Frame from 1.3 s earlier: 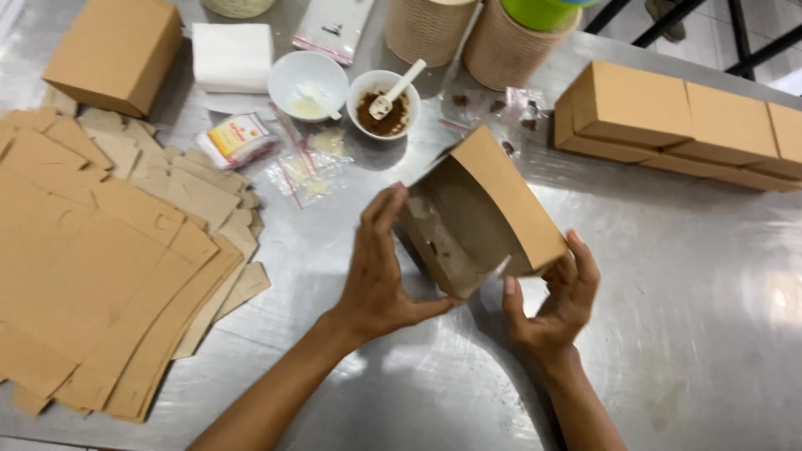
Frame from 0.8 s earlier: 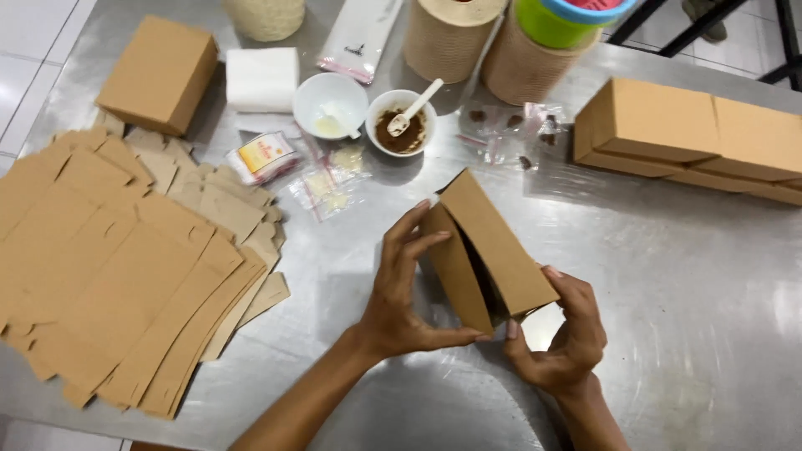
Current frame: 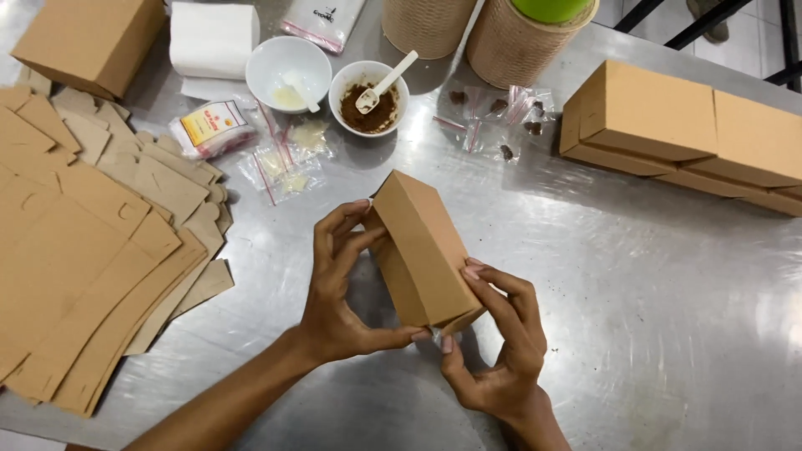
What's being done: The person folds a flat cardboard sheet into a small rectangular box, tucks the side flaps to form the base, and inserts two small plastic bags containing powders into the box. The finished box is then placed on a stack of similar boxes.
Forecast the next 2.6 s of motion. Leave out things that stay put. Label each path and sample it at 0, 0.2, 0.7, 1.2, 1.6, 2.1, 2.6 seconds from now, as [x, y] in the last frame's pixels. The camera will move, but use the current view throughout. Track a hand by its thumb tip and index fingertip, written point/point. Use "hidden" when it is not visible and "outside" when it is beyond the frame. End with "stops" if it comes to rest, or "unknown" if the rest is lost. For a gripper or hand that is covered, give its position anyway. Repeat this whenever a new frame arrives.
small brown cardboard box: [422, 254] [422, 252] [432, 244] [443, 242] [456, 240] [499, 268] [741, 283]
left hand: [423, 331]/[385, 227] [428, 331]/[386, 225] [377, 278]/[352, 244] [416, 318]/[410, 214] [422, 323]/[426, 227] [432, 355]/[437, 254] [415, 359]/[425, 270]
right hand: [449, 330]/[469, 274] [448, 322]/[465, 273] [509, 306]/[485, 255] [466, 295]/[482, 236] [458, 279]/[472, 236] [481, 314]/[532, 250] [716, 293]/[785, 295]

